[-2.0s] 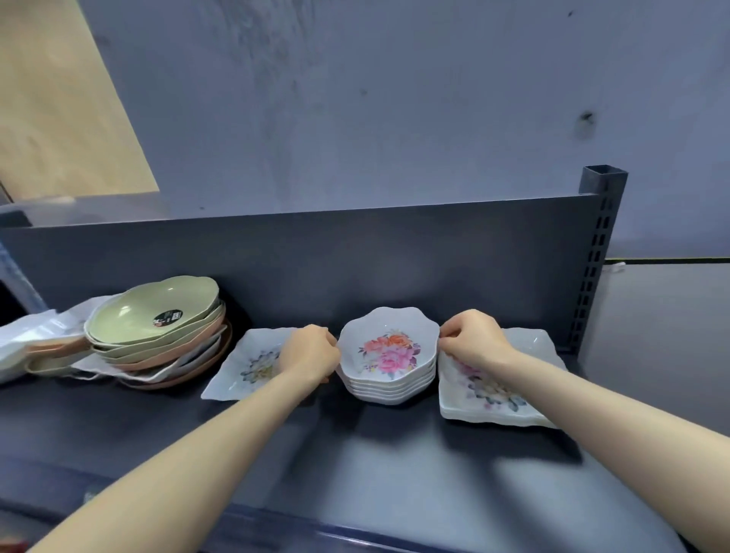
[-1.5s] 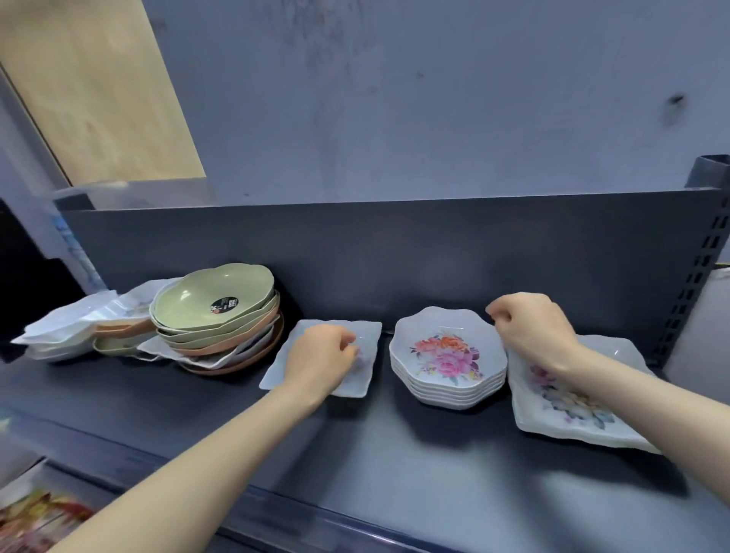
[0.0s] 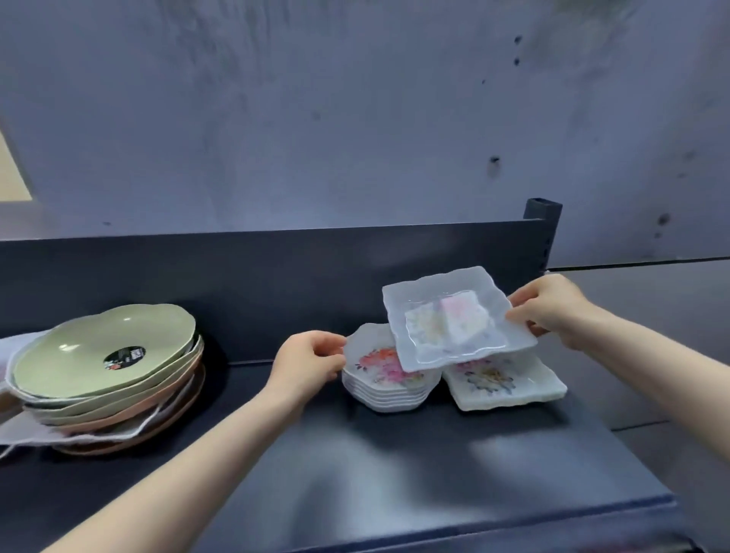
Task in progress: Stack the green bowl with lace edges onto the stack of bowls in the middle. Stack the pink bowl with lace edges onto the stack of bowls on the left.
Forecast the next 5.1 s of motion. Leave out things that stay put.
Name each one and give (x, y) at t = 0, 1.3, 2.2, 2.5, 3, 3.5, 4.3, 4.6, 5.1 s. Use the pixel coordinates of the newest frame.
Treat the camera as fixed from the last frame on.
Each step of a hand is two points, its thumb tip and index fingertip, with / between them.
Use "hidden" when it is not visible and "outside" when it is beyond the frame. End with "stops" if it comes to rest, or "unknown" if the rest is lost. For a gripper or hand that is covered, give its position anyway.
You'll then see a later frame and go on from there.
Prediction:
white square floral plate: (454, 318) (469, 352) stops
green scalloped bowl: (105, 351) (105, 351) (105, 351) (110, 350) (76, 322) (98, 309) (125, 306) (126, 292) (138, 364)
grey scalloped bowls: hidden hidden (76, 397) (81, 399) (96, 370) (123, 352) outside outside outside
left hand: (340, 362)/(350, 344) (155, 409)/(173, 387) outside (7, 365)/(5, 362) outside outside/(17, 343) outside outside outside
right hand: (515, 321)/(509, 319) (358, 358)/(343, 358) (191, 354)/(173, 355) (190, 362)/(172, 365) (177, 327)/(166, 332) (146, 301)/(161, 311) (196, 294)/(180, 289) (195, 277)/(177, 281) (189, 342)/(190, 347)

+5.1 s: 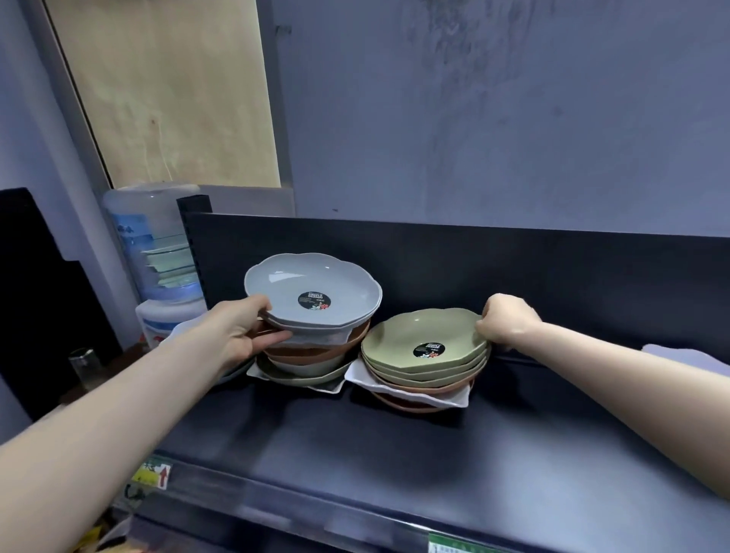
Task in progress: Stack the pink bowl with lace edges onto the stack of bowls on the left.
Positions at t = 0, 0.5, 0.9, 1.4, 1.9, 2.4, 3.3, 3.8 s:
green scalloped bowl: (425, 340) (428, 341) (426, 341) (430, 338) (513, 322) (558, 388) (540, 396) (540, 396)
grey scalloped bowls: (313, 291) (342, 294) (336, 291) (336, 293) (372, 275) (415, 289) (348, 297) (321, 285)
green scalloped bowl: (427, 371) (427, 371) (419, 377) (423, 376) (509, 356) (564, 430) (541, 433) (541, 433)
green scalloped bowl: (427, 381) (427, 381) (427, 381) (427, 381) (427, 381) (427, 381) (424, 351) (429, 335)
left hand: (272, 311)/(271, 308) (304, 313)/(304, 310) (298, 311)/(300, 308) (300, 313)/(300, 310) (337, 297)/(340, 292) (378, 312)/(385, 307) (307, 322)/(310, 318) (282, 305)/(284, 305)
right hand: (486, 330)/(483, 335) (492, 333)/(492, 332) (486, 334)/(491, 330) (490, 325)/(487, 322) (583, 363)/(579, 357) (611, 429)/(613, 422) (481, 357)/(485, 353) (514, 334)/(501, 327)

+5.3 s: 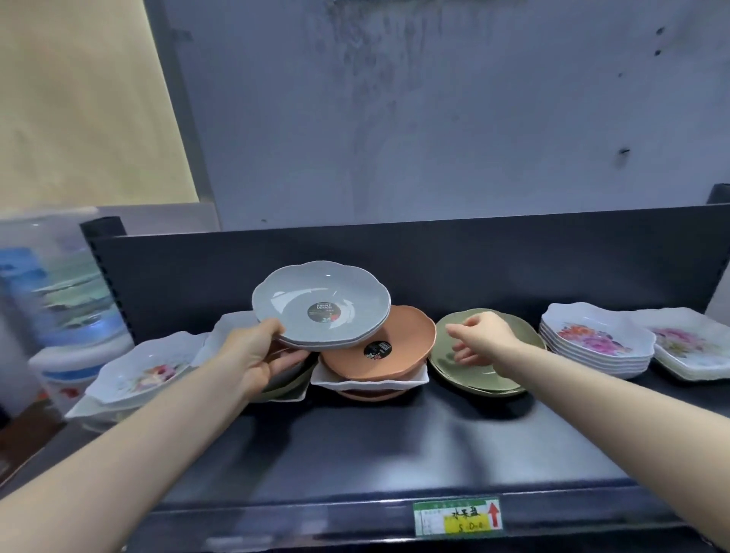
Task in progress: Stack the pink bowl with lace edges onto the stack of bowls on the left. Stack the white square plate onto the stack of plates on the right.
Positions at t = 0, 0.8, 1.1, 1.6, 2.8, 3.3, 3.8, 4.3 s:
grey scalloped bowls: (322, 303) (320, 311) (326, 313) (333, 335) (61, 359) (153, 377) stops
pink scalloped bowl: (381, 347) (427, 280) (457, 260) (400, 277) (143, 336) (136, 345) stops
left hand: (287, 334)/(289, 328) (280, 337)/(284, 332) (286, 342)/(291, 336) (287, 366)/(289, 361) (52, 369)/(53, 363) (73, 361)/(77, 369) (186, 299)/(202, 284) (279, 321)/(285, 315)
right hand: (450, 332)/(453, 337) (477, 286)/(468, 269) (511, 257)/(503, 237) (457, 284)/(447, 272) (203, 321)/(198, 312) (220, 317)/(221, 314) (371, 335)/(370, 323) (438, 371)/(433, 379)

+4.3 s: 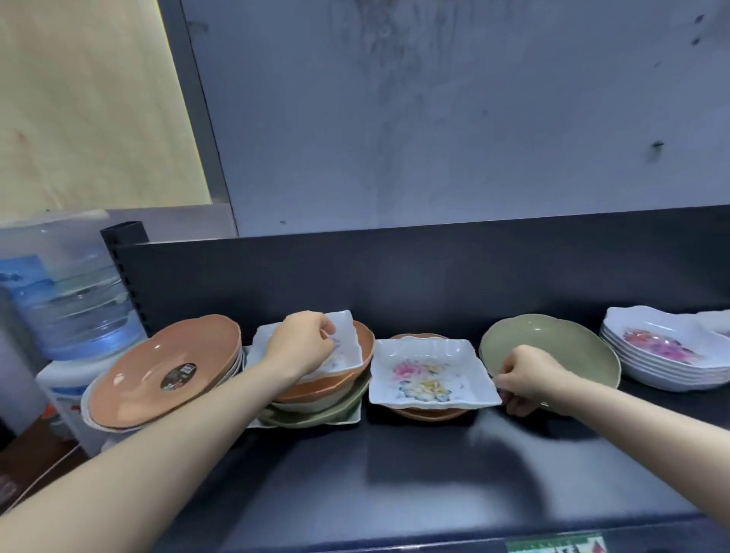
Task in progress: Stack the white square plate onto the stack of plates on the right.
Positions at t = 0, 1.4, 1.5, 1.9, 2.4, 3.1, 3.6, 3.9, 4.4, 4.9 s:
white square floral plate: (431, 374) (456, 349) (455, 348) (476, 347) (577, 370) outside outside outside outside outside
white square floral plate: (314, 345) (306, 341) (304, 340) (314, 326) (382, 335) (577, 331) (674, 299) (677, 299) (655, 305) (676, 307)
left hand: (329, 335)/(333, 327) (242, 366)/(241, 353) (246, 360)/(232, 347) (282, 371)/(284, 374) (361, 398)/(364, 372) (588, 396)/(596, 381) (727, 342)/outside outside outside outside
right hand: (508, 387)/(505, 397) (503, 363)/(500, 362) (501, 364)/(500, 361) (521, 366)/(523, 366) (625, 406)/(621, 401) outside outside outside outside outside

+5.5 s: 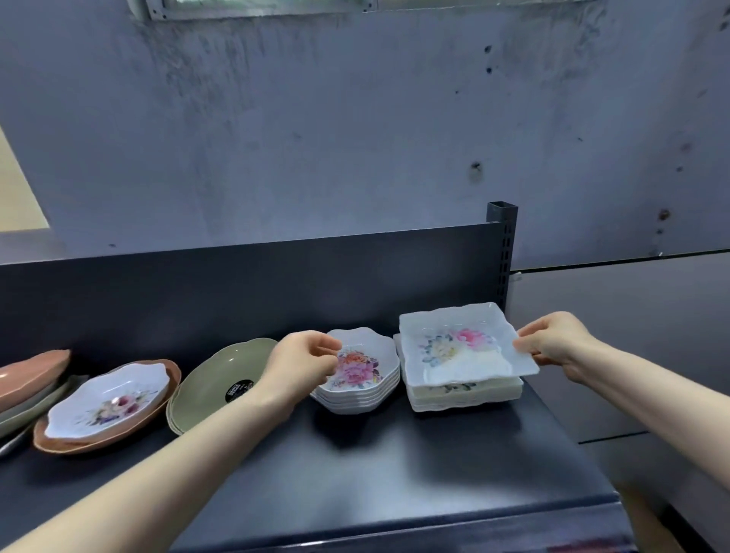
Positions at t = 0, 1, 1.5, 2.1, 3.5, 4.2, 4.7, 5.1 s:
white square floral plate: (464, 344) (444, 357) stops
white scalloped floral bowl: (108, 401) (108, 401) (108, 401) (108, 401) (150, 368) (325, 337) (353, 354) (351, 356)
pink scalloped bowl: (108, 426) (108, 426) (108, 426) (108, 426) (66, 414) (115, 383) (160, 367) (164, 375)
left hand: (329, 363)/(342, 350) (269, 410)/(281, 395) (119, 453)/(139, 432) outside (21, 455)/(30, 448) (86, 422)/(84, 419) (133, 411)/(135, 404) (131, 422)/(135, 412)
right hand: (521, 354)/(517, 346) (462, 348)/(451, 335) (298, 378)/(280, 367) (117, 433)/(97, 424) (204, 353)/(199, 353) (378, 358)/(381, 343) (408, 350)/(394, 344) (408, 352)/(398, 352)

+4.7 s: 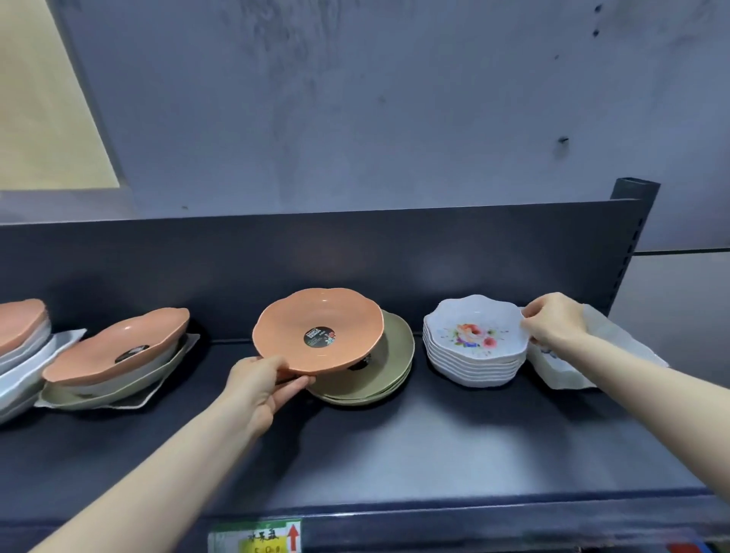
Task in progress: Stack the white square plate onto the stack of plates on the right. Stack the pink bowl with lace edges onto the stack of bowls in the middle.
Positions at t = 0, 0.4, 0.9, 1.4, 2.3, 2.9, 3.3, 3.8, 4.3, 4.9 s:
pink scalloped bowl: (318, 330) (319, 337) (315, 344) (265, 369) (184, 392) (108, 418) (108, 418) (108, 418) (108, 418) hidden
pink scalloped bowl: (117, 345) (117, 345) (117, 345) (117, 345) (129, 338) (192, 336) (250, 362) (244, 383) stops
white scalloped floral bowl: (120, 380) (120, 380) (120, 380) (120, 380) (120, 380) (120, 380) (120, 380) (120, 360) (138, 351) (102, 294)
green scalloped bowl: (116, 396) (116, 396) (116, 396) (116, 396) (116, 396) (116, 396) (116, 396) (116, 396) (116, 396) (123, 361)
left hand: (288, 371)/(292, 364) (287, 381)/(291, 371) (282, 387)/(287, 381) (225, 424)/(229, 409) (89, 370)/(103, 368) (116, 395)/(129, 399) (79, 363)/(96, 346) (42, 387)/(61, 381) (69, 380)/(75, 366) (38, 332)/(45, 319)
right hand: (539, 328)/(520, 321) (534, 329)/(527, 329) (514, 311)/(496, 316) (335, 357)/(329, 357) (285, 413)/(287, 405) (257, 337)/(258, 350) (294, 356)/(283, 352) (280, 337)/(278, 341) (228, 348)/(224, 355) (192, 350)/(186, 350)

